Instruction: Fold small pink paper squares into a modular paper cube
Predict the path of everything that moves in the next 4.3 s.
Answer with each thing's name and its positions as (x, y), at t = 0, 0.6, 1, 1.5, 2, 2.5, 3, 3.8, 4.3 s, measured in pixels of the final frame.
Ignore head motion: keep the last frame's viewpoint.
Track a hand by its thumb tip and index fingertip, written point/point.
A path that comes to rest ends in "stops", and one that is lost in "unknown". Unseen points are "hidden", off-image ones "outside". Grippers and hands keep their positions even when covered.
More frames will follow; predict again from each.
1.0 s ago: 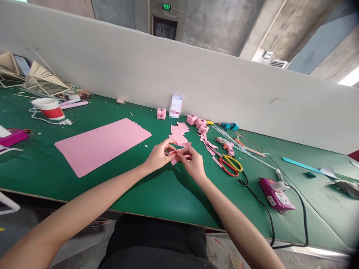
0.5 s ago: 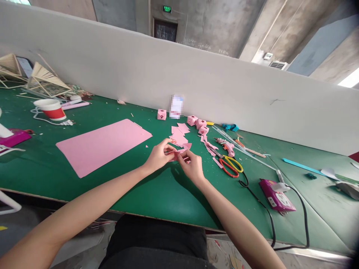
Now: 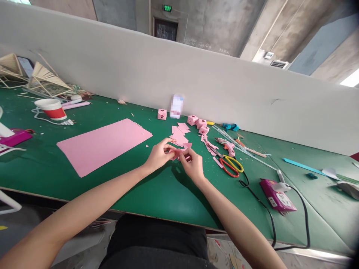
right hand: (180, 153)/(180, 158) (175, 155)/(176, 154) (178, 153)/(178, 155) (178, 156)/(179, 158) (178, 151)/(175, 159) (186, 146)/(180, 150) (175, 156)/(176, 154) (180, 156)/(179, 155) (181, 156)/(178, 157)

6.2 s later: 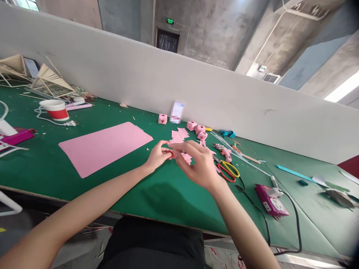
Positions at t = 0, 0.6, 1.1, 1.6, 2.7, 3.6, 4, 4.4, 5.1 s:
pink paper square: hidden (175, 155) (189, 146) (196, 151) (182, 152) (177, 156) stops
right hand: (179, 156)/(170, 152) (174, 156)/(176, 158) (193, 147)/(193, 152) (200, 150)/(200, 154) (185, 151)/(186, 152) (177, 156)/(178, 160) (178, 157)/(178, 159) (179, 156)/(182, 159) (179, 153)/(179, 156)

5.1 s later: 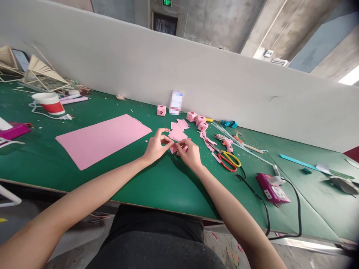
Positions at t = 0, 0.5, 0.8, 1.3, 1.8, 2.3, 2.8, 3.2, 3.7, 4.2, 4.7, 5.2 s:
pink paper square: (174, 147) (173, 150) (180, 144) (175, 141) (173, 146) (173, 148) (169, 140) (173, 147) (177, 144) (172, 144) (174, 146) (194, 140)
left hand: (173, 142)/(169, 132) (172, 145)/(173, 136) (163, 138)/(163, 130) (173, 141)/(171, 133) (170, 143)/(173, 133) (173, 145)/(174, 135) (165, 136)/(164, 126) (172, 145)/(175, 137) (163, 137)/(165, 130) (170, 140)/(172, 133) (171, 142)/(174, 134) (167, 141)/(171, 135)
right hand: (177, 143)/(178, 146) (175, 146)/(178, 151) (184, 143)/(186, 148) (180, 141)/(180, 146) (175, 144)/(174, 145) (175, 145)/(175, 148) (183, 141)/(183, 141) (174, 146)/(176, 150) (181, 143)/(183, 147) (183, 143)/(182, 145) (181, 142)/(180, 144) (201, 136)/(200, 138)

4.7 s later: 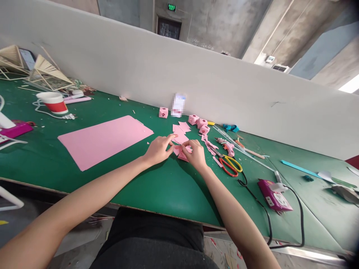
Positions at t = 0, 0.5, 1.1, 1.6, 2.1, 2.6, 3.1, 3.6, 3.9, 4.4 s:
pink paper square: (177, 149) (197, 144) hidden hidden (200, 144) stops
pink paper square: hidden (185, 150) (185, 150) (185, 148) (179, 145) (176, 145) (176, 145) (176, 152) (176, 153) (179, 146)
left hand: (173, 146)/(177, 137) (170, 144)/(173, 138) (171, 144)/(174, 140) (171, 144)/(174, 140) (175, 144)/(175, 141) (174, 141)/(172, 137) (176, 141)/(173, 138) (179, 145)/(176, 142) (181, 152)/(178, 143) (173, 147)/(176, 141)
right hand: (183, 145)/(183, 148) (204, 140)/(202, 142) (181, 151)/(184, 145) (183, 153)/(185, 144) (179, 150)/(178, 139) (177, 152)/(175, 139) (180, 148)/(179, 141) (179, 150)/(177, 146) (180, 149)/(179, 149) (184, 142)/(184, 150)

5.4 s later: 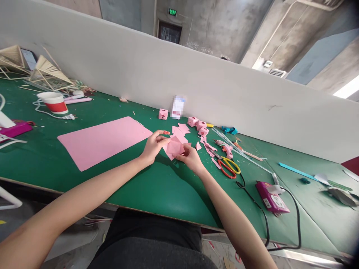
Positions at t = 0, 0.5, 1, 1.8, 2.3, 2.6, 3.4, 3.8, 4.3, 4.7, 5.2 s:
left hand: (171, 139)/(168, 135) (176, 145)/(172, 138) (177, 144)/(171, 138) (177, 147)/(174, 137) (175, 147)/(174, 136) (174, 147)/(175, 138) (174, 144)/(173, 138) (175, 145)/(169, 133) (173, 145)/(172, 136) stops
right hand: (173, 154)/(176, 150) (183, 144)/(181, 144) (177, 148)/(177, 145) (179, 147)/(176, 146) (179, 147)/(177, 146) (179, 148)/(178, 148) (179, 145)/(183, 138) (184, 143)/(186, 140) (181, 145)/(182, 142) (184, 146)/(184, 141) (182, 147)/(181, 146)

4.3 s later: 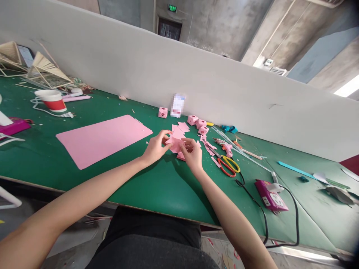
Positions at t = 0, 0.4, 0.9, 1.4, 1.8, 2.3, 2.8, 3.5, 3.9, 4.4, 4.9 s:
left hand: (173, 143)/(172, 134) (175, 146)/(175, 136) (173, 146)/(174, 135) (173, 145)/(173, 135) (172, 144)/(174, 136) (175, 143)/(175, 135) (175, 143)/(175, 136) (174, 145)/(175, 138) (174, 145)/(175, 136) (175, 147)/(173, 143) (173, 145)/(173, 139)
right hand: (180, 144)/(181, 141) (184, 145)/(184, 139) (182, 145)/(181, 144) (183, 145)/(181, 143) (180, 145)/(177, 143) (177, 147)/(178, 141) (176, 146)/(178, 143) (180, 146)/(177, 143) (177, 145)/(176, 145) (177, 148)/(175, 148) (178, 147)/(177, 144)

